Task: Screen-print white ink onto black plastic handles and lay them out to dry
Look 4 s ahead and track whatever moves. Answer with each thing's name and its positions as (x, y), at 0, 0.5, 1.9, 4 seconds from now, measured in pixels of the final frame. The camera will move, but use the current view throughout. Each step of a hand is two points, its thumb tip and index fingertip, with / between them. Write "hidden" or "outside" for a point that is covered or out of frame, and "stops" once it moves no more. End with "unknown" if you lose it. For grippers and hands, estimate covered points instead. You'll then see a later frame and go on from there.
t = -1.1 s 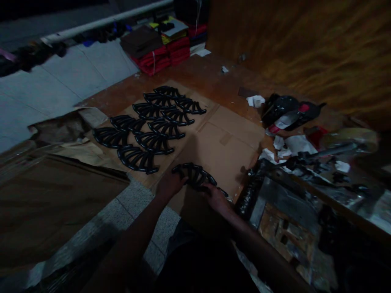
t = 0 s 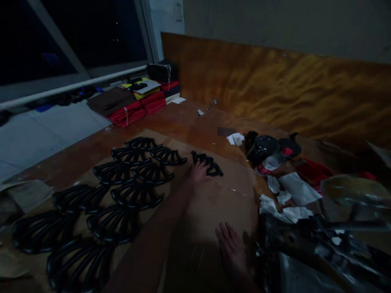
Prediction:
left hand: (211, 178)/(209, 168) (193, 165)/(197, 160) outside/(223, 275) outside

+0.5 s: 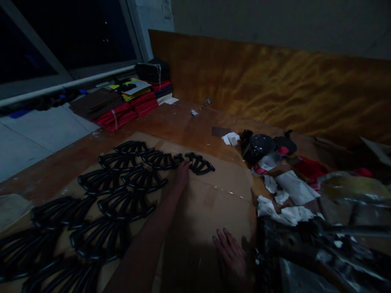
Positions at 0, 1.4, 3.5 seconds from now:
left hand: (187, 168)/(192, 163) outside/(222, 289) outside

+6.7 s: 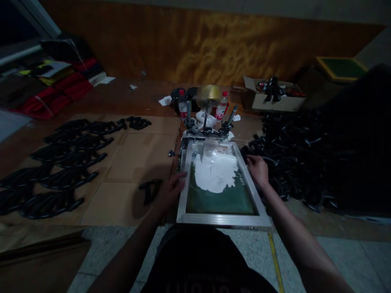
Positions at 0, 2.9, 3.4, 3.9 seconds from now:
aluminium screen-printing frame: (219, 181) (256, 148) (256, 148) (224, 177)
black plastic handle: hidden (252, 176) (210, 178) hidden
right hand: (244, 157)/(242, 156) (254, 182)/(252, 184) (221, 180)/(213, 176) (244, 163)/(239, 166)

